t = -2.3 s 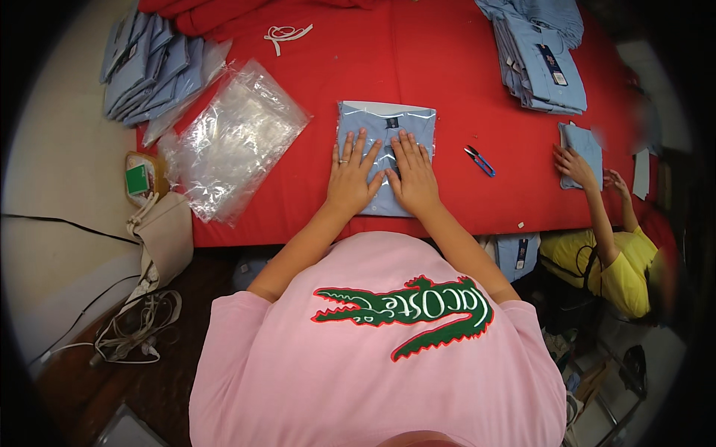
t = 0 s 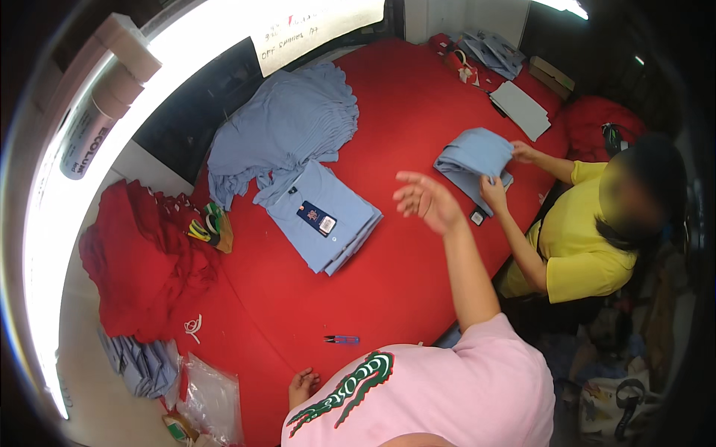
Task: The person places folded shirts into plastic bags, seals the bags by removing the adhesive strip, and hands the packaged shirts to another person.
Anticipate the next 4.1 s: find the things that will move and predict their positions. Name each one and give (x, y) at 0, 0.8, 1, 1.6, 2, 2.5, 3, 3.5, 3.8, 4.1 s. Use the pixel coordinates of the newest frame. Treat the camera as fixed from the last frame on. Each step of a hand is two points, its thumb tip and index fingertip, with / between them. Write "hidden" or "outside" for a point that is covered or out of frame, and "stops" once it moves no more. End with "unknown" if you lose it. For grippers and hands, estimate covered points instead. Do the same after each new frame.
clear plastic bag: hidden hidden hidden (206, 362) (204, 363) (186, 348) (250, 353) (253, 343) (279, 353) (318, 368)
left hand: (310, 375)/(310, 370) (300, 376)/(305, 369) (283, 385)/(285, 379) (211, 362)/(200, 371) (228, 365)/(218, 361) (213, 374)/(202, 372) (208, 354)/(197, 343) (214, 356)/(203, 344) (215, 355)/(203, 343) (206, 356)/(194, 346)
right hand: (430, 168)/(404, 166) (335, 389)/(337, 374) (342, 382)/(341, 363) (301, 402)/(302, 391) (214, 355)/(218, 334) (190, 332)/(193, 330) (290, 371)/(297, 365) (281, 335)/(284, 346) (325, 353)/(327, 357) (371, 381)/(366, 379)

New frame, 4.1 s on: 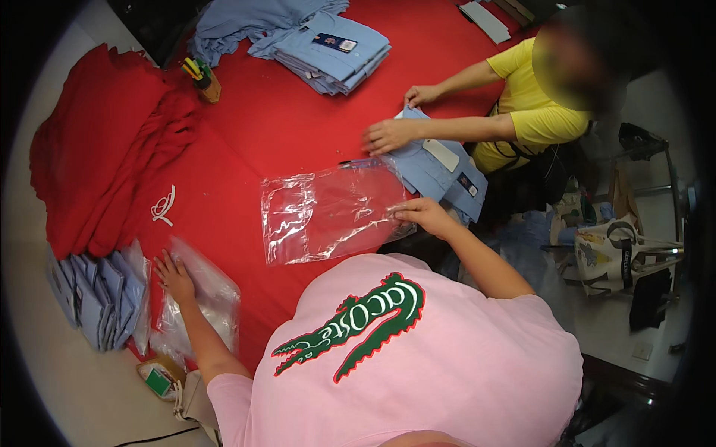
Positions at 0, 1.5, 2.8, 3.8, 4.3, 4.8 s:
clear plastic bag: (333, 212) (505, 304) (307, 246) (378, 237) (438, 241) (384, 283)
folded light blue shirt: (468, 192) (451, 183) (316, 253) stops
navy hang tag: (468, 184) (459, 177) (251, 223) stops
left hand: (179, 259)/(163, 251) (451, 187)/(445, 187) (266, 270)/(260, 266) (384, 224)/(366, 203) (422, 267)/(418, 259) (355, 301)/(355, 301)
right hand: (400, 212)/(391, 215) (518, 312)/(511, 316) (352, 286)/(341, 286) (356, 195)/(352, 193) (428, 215)/(423, 222) (378, 239)/(374, 239)

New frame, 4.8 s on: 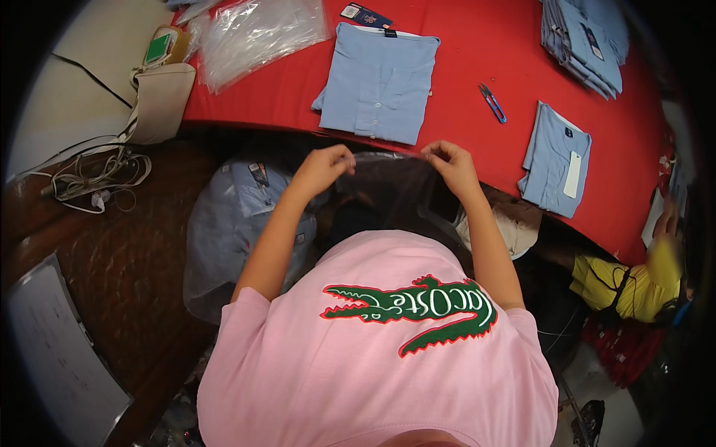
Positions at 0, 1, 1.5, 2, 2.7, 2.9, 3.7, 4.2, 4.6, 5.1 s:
clear plastic bag: (386, 184) (373, 145) (378, 171) (377, 172) (373, 152) (375, 155) (376, 134) (372, 136) (368, 142) (373, 136)
navy hang tag: (367, 17) (367, 17) (367, 17) (367, 17) (367, 17) (367, 17) (378, 40) (391, 27) (384, 111) (385, 103)
left hand: (351, 163)/(350, 165) (336, 116)/(331, 118) (329, 152)/(327, 149) (327, 149)/(324, 148) (331, 114)/(330, 107) (342, 120)/(339, 112) (345, 91)/(345, 94) (354, 104)/(356, 100) (350, 104)/(354, 100) (356, 87)/(354, 85)
right hand: (429, 154)/(426, 152) (419, 116)/(421, 114) (420, 143)/(423, 141) (415, 142)/(417, 139) (427, 116)/(427, 115) (426, 119)/(426, 118) (382, 49)/(388, 26) (392, 26)/(381, 20) (388, 90)/(378, 82) (430, 105)/(431, 107)

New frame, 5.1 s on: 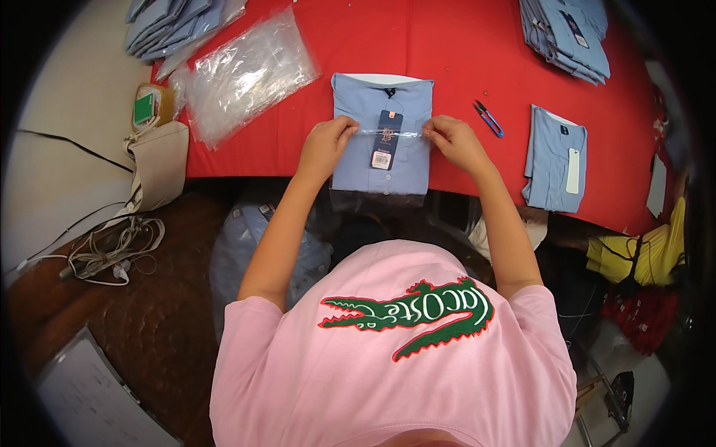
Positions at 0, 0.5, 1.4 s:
left hand: (355, 128)/(352, 126) (368, 150)/(366, 149) (366, 158)/(364, 160)
right hand: (429, 134)/(430, 134) (379, 128)/(397, 115) (406, 133)/(421, 124)

